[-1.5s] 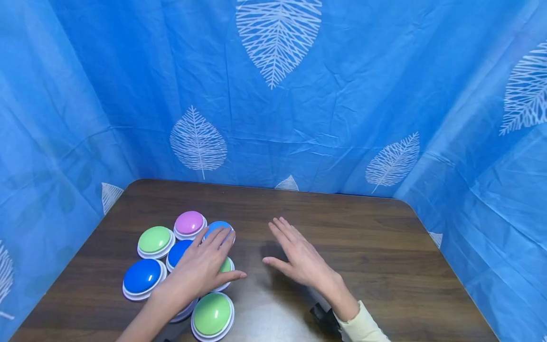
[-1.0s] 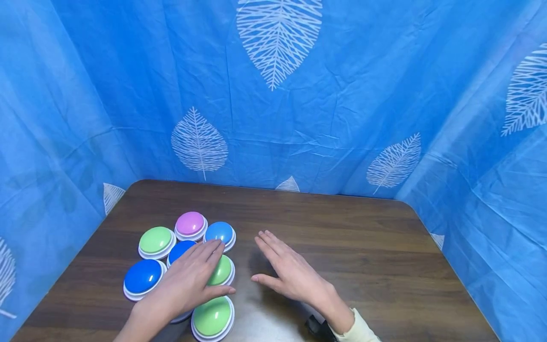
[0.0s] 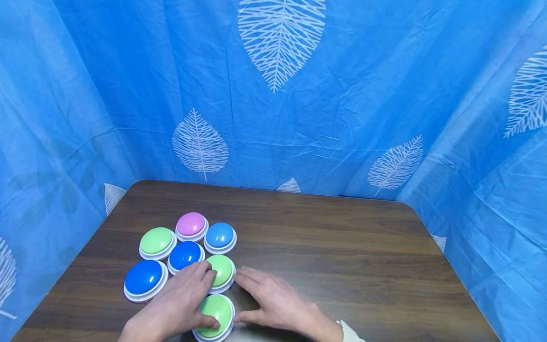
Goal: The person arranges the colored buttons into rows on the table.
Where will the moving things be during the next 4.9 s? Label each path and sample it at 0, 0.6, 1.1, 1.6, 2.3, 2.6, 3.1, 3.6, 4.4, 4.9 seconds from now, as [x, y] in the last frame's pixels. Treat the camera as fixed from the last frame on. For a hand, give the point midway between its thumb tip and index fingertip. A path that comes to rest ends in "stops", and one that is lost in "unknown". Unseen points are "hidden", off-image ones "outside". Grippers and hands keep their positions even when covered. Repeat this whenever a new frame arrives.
green button with white base: [214, 317] [214, 317] [214, 317] [214, 316] [214, 316] [215, 313] [218, 301] [227, 286] [242, 262] [252, 255]
left hand: [218, 304] [217, 317] [213, 320] [208, 319] [211, 318] [210, 318] [217, 307] [226, 291] [240, 265] [250, 258]
right hand: [232, 299] [228, 310] [225, 314] [218, 319] [217, 317] [218, 312] [225, 302] [235, 287] [250, 263] [260, 256]

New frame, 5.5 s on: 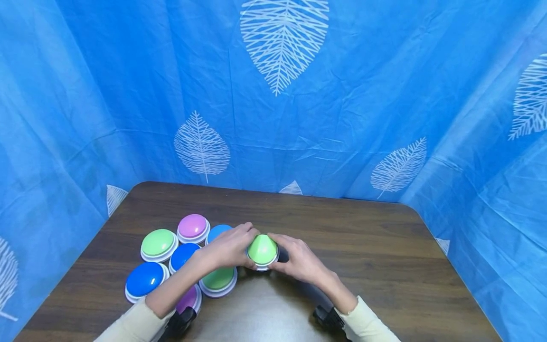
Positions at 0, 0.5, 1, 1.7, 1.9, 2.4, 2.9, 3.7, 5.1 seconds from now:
green button with white base: [219, 278] [219, 278] [219, 278] [219, 278] [219, 278] [219, 278] [219, 278] [219, 278] [232, 282]
left hand: [260, 254] [260, 252] [261, 253] [262, 252] [262, 252] [260, 250] [249, 253] [223, 270] [217, 284]
right hand: [269, 251] [269, 249] [270, 250] [271, 249] [271, 249] [270, 247] [262, 250] [234, 271] [223, 280]

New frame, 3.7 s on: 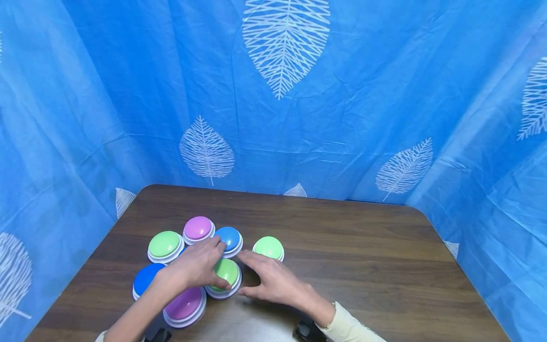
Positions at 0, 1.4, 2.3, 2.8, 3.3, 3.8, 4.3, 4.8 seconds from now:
green button with white base: [224, 277] [226, 279] [229, 274] [238, 261] [251, 254] [263, 248] [278, 244] [295, 245]
left hand: [228, 272] [222, 285] [226, 281] [239, 266] [252, 258] [264, 252] [279, 248] [294, 250]
right hand: [238, 273] [228, 282] [231, 279] [241, 264] [256, 256] [269, 249] [284, 246] [300, 246]

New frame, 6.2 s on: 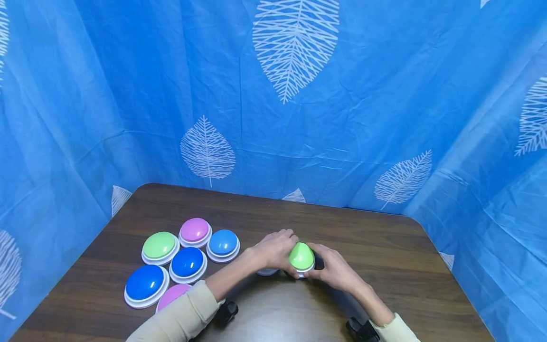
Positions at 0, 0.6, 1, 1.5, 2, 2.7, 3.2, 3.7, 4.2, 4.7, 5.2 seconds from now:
left hand: [299, 263] [299, 265] [298, 264] [299, 264] [293, 255] [259, 244] [239, 245] [228, 246] [224, 244] stops
right hand: [305, 259] [304, 261] [303, 261] [303, 259] [300, 252] [273, 244] [245, 246] [230, 248] [224, 248] stops

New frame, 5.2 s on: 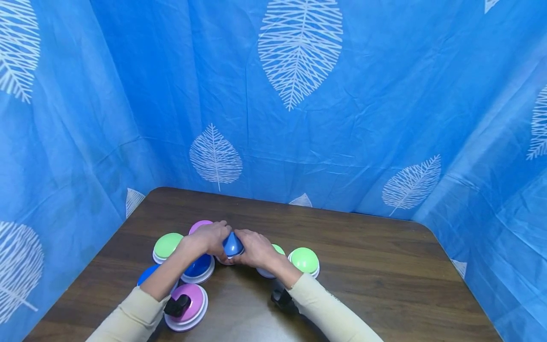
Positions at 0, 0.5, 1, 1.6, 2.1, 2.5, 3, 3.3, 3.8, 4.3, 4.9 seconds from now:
light blue button with white base: [232, 246] [233, 247] [235, 242] [249, 243] [264, 246] [282, 251] [302, 254] [316, 258] [330, 263] [337, 267] [340, 272]
left hand: [231, 250] [232, 249] [234, 245] [250, 243] [268, 244] [287, 249] [308, 253] [321, 258] [335, 263] [340, 268] [341, 271]
right hand: [230, 249] [231, 249] [233, 243] [250, 242] [271, 243] [290, 248] [311, 252] [324, 257] [339, 262] [344, 266] [344, 268]

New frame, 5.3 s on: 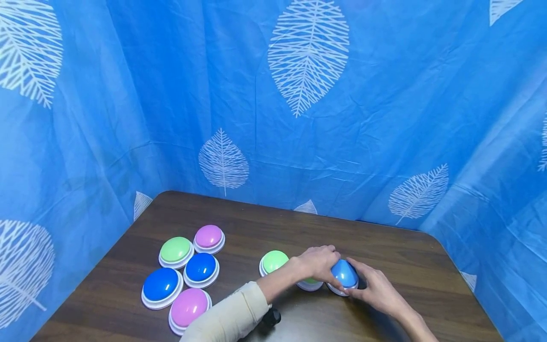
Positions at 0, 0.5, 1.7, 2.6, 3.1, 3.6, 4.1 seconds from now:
left hand: [343, 278] [343, 278] [302, 248] [239, 226] [221, 231] [211, 239] [207, 241]
right hand: [347, 275] [347, 276] [313, 249] [263, 229] [236, 232] [221, 234] [211, 241]

